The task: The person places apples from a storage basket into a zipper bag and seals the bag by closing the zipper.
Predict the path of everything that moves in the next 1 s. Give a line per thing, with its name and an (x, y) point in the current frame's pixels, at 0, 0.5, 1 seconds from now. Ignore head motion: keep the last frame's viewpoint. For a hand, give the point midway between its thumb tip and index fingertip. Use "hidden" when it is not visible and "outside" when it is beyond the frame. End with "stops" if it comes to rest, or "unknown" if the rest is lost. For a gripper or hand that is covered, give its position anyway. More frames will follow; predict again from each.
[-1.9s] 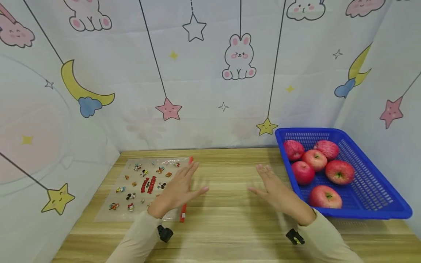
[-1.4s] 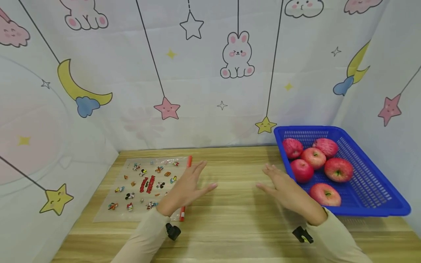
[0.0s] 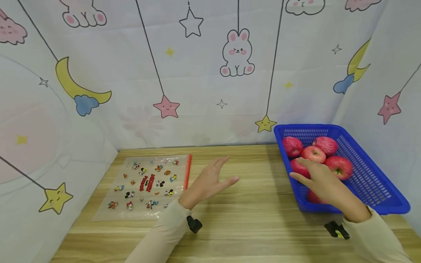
left hand: (230, 166) (238, 167) (244, 168)
right hand: (287, 166) (302, 165) (321, 166)

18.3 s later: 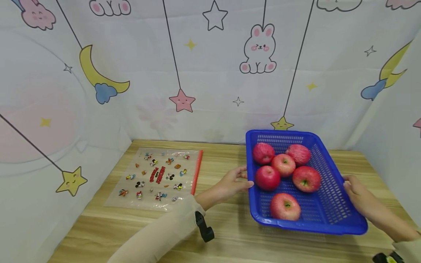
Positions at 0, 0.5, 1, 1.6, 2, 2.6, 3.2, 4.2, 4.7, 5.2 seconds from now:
blue plastic basket: (300, 183) (295, 182) (289, 182) (284, 183) (281, 183) (276, 183) (271, 183) (266, 183) stops
left hand: (248, 174) (243, 174) (237, 174) (233, 174) (230, 174) (225, 174) (221, 174) (215, 174) (214, 174) (208, 173)

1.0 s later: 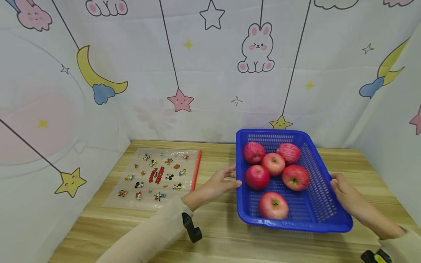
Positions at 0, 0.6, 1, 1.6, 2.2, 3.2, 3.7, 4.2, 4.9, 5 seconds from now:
blue plastic basket: (288, 181) (283, 182) (280, 182) (275, 182) (270, 182) (265, 182) stops
left hand: (236, 173) (232, 173) (229, 174) (224, 174) (220, 173) (214, 174) (213, 173) (207, 173) (193, 173) (192, 174)
right hand: (323, 177) (319, 177) (315, 177) (310, 178) (306, 178) (300, 178) stops

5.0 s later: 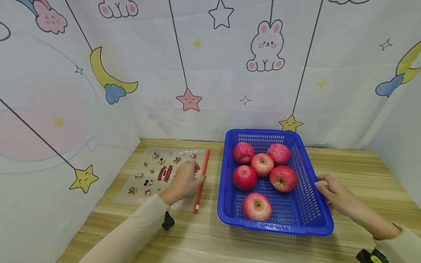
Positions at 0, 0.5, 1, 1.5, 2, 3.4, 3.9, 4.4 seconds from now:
left hand: (199, 173) (198, 176) (197, 179) (196, 177) (189, 169) (186, 169) stops
right hand: (309, 180) (309, 180) (309, 179) (309, 179) (308, 180) (299, 176) (281, 181) (261, 191)

